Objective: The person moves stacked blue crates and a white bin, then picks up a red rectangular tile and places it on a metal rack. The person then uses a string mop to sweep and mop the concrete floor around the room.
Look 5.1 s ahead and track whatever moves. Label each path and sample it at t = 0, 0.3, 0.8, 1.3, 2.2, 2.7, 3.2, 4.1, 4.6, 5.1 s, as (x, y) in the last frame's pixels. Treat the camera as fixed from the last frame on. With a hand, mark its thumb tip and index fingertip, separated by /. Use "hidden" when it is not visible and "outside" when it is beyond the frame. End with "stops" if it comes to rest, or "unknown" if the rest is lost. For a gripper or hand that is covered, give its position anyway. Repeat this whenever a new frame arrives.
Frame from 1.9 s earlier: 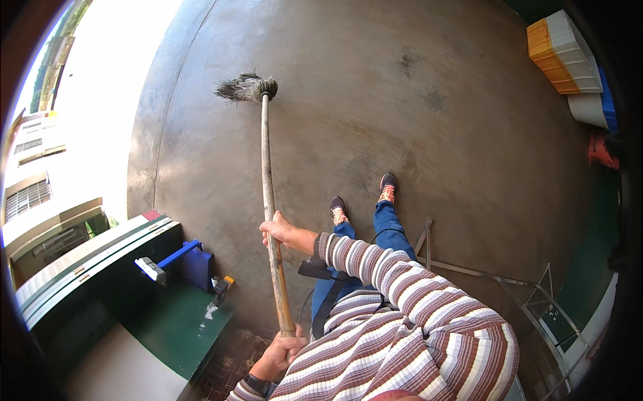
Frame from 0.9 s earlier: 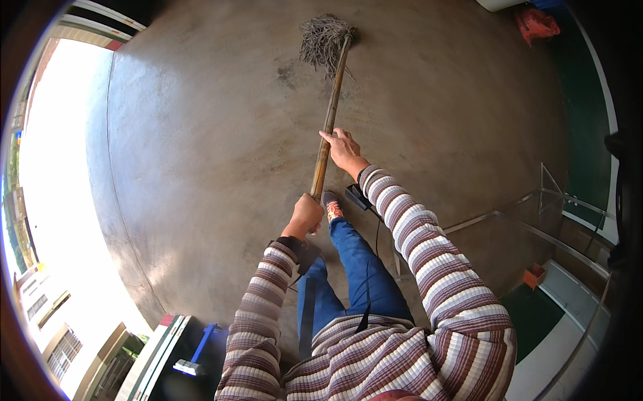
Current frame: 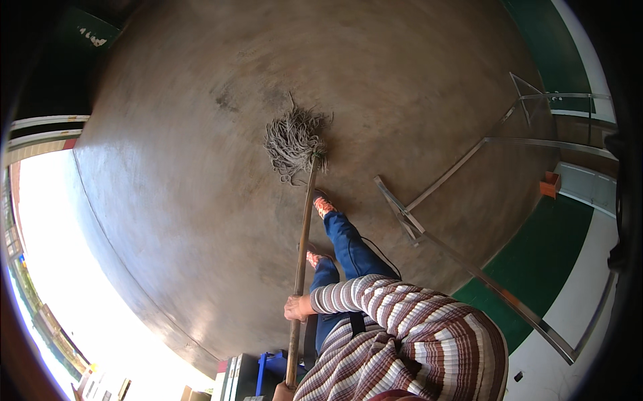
string mop with wooden handle: (305, 226) (322, 157) (365, 113) (297, 172) (91, 264) (123, 202) (314, 89) (471, 75) (442, 73) (361, 98)
left hand: (300, 382)/(296, 380) (309, 297)/(305, 294) (311, 238)/(305, 231) (155, 262)/(171, 279) (84, 350)/(99, 359) (82, 343)/(96, 346) (172, 155)/(168, 163) (422, 54)/(420, 51) outside outside
right hand: (304, 316)/(299, 313) (306, 206)/(305, 206) (340, 156)/(338, 154) (268, 207)/(265, 205) (128, 295)/(125, 295) (149, 251)/(146, 252) (267, 130)/(263, 127) (439, 69)/(443, 66) (407, 55)/(410, 52) (316, 36)/(323, 42)

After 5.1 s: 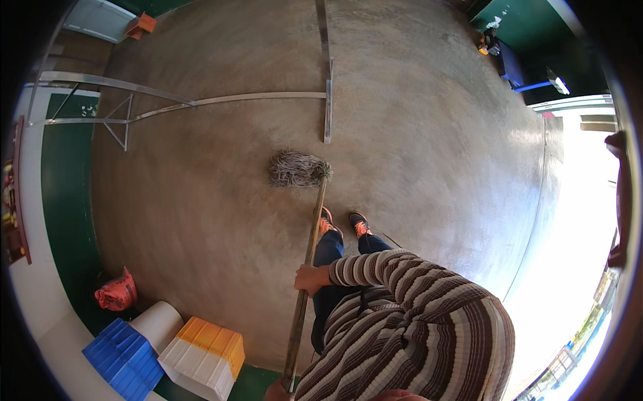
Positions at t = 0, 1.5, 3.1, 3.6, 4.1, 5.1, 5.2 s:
string mop with wooden handle: (313, 236) (582, 89) hidden outside outside hidden hidden
left hand: (292, 381)/(285, 376) (453, 138)/(448, 132) outside outside (441, 15)/(440, 20) (410, 113)/(407, 115) (409, 122)/(406, 124)
right hand: (311, 295)/(308, 287) (462, 136)/(463, 134) outside outside outside (361, 64)/(357, 70) (358, 70)/(354, 76)

